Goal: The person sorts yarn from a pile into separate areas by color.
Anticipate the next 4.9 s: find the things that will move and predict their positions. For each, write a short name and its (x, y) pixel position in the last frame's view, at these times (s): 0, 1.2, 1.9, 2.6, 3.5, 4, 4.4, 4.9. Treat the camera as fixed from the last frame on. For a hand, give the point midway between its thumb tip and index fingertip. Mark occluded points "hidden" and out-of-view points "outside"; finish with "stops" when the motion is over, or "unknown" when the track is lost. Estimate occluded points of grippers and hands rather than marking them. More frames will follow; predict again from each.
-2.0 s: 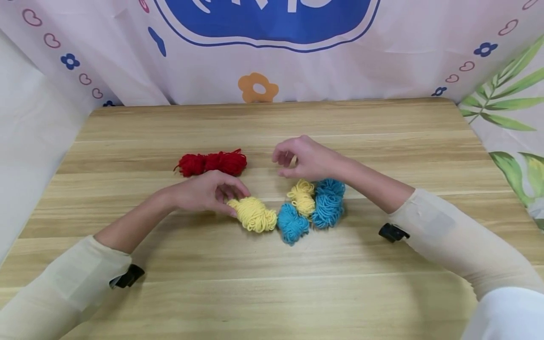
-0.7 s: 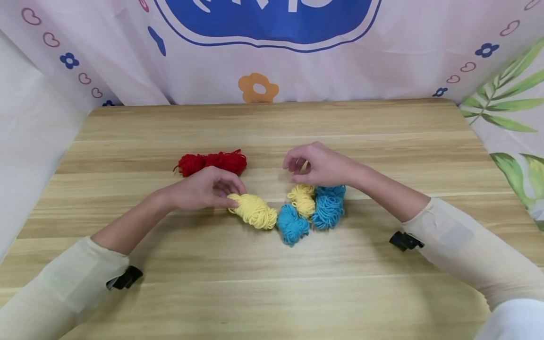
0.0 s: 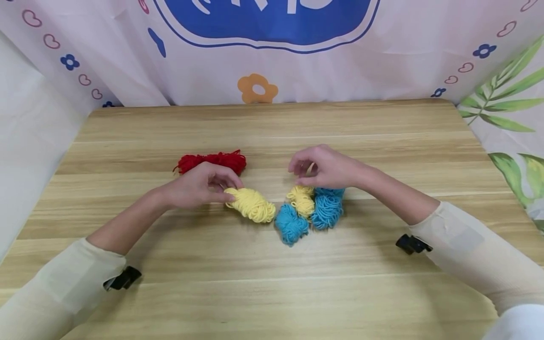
long yellow yarn bundle: (252, 205) (253, 187) (259, 174) (270, 163) (275, 157) stops
left hand: (232, 196) (232, 180) (235, 169) (248, 159) (254, 153) (257, 154) stops
right hand: (287, 180) (294, 190) (295, 200) (293, 204) (294, 205) (296, 203) stops

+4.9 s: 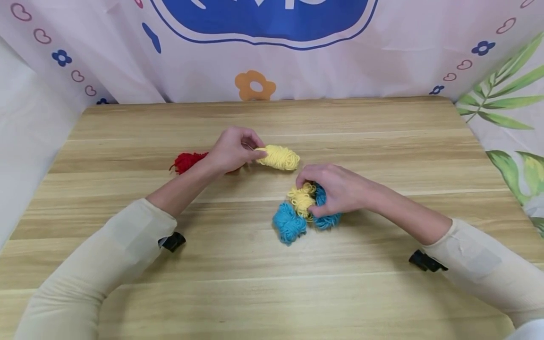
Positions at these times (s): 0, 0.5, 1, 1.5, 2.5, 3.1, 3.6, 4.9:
small yellow yarn bundle: (302, 199) (302, 198) (301, 196) (301, 193) (302, 182) (306, 175) (309, 169) (312, 159)
right hand: (297, 200) (297, 199) (296, 196) (296, 193) (299, 181) (302, 173) (305, 167) (308, 158)

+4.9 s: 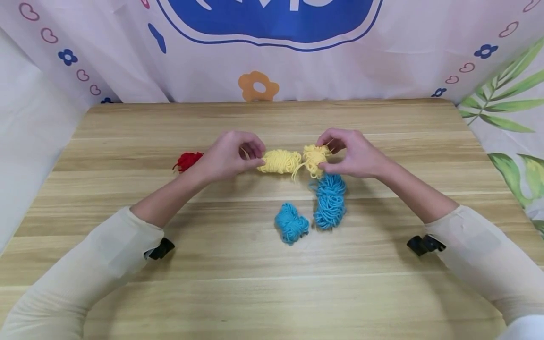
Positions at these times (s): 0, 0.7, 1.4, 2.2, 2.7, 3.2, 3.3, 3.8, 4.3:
left hand: (256, 160) (264, 170) (273, 182) (279, 194) (284, 203) (286, 212) (287, 212) (287, 218) (287, 219)
right hand: (311, 158) (308, 159) (307, 159) (306, 159) (307, 159) (311, 157) (312, 157) (317, 160) (320, 168)

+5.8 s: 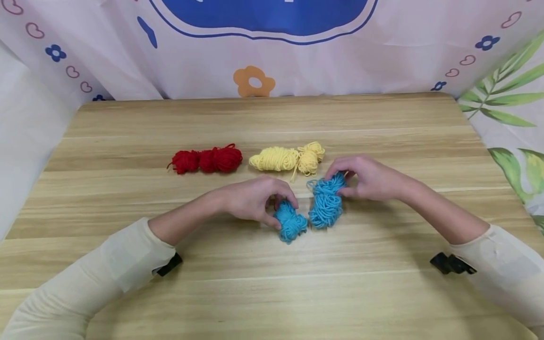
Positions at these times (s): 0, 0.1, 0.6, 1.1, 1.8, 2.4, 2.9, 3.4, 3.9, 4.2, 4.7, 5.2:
small blue yarn bundle: (291, 222) (291, 222) (291, 223) (292, 221) (295, 212) (299, 205) (302, 203) (304, 201) (307, 196) (308, 195) (310, 191) (313, 188)
large blue yarn bundle: (326, 200) (327, 200) (328, 203) (332, 201) (336, 194) (341, 191) (344, 190) (349, 187) (353, 183) (354, 181) (357, 175) (361, 168)
left hand: (282, 219) (282, 220) (280, 220) (282, 217) (285, 209) (290, 203) (292, 201) (294, 197) (297, 192) (298, 191) (299, 189) (302, 185)
right hand: (324, 189) (325, 189) (332, 191) (337, 188) (341, 182) (346, 179) (349, 178) (354, 174) (357, 171) (359, 169) (363, 165) (369, 161)

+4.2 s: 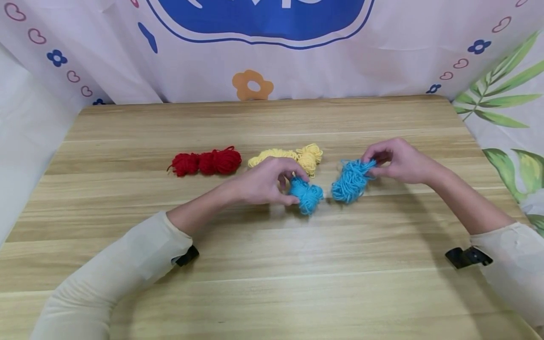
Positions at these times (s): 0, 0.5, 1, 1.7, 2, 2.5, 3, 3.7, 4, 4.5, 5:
small blue yarn bundle: (306, 195) (308, 192) (311, 188) (319, 187) (322, 186) (328, 184) (335, 179) (342, 176) (345, 174) (352, 174) (355, 173)
large blue yarn bundle: (352, 181) (355, 176) (359, 168) (363, 163) (363, 160) (364, 158) (366, 156) (366, 154) stops
left hand: (296, 192) (298, 190) (301, 186) (308, 185) (311, 185) (317, 183) (324, 179) (331, 176) (336, 174) (343, 173) (346, 173)
right hand: (356, 170) (360, 166) (366, 162) (372, 157) (372, 156) (374, 153) (375, 150) stops

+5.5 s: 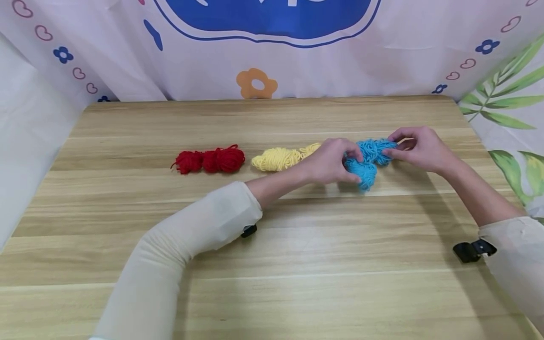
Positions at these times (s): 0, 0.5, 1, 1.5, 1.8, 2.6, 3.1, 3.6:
left hand: (354, 173) (358, 173) (359, 175) (359, 174) (360, 174) (353, 172) (333, 163) (291, 156)
right hand: (378, 149) (379, 149) (381, 145) (380, 142) (379, 142) (374, 140) (367, 144) (359, 149)

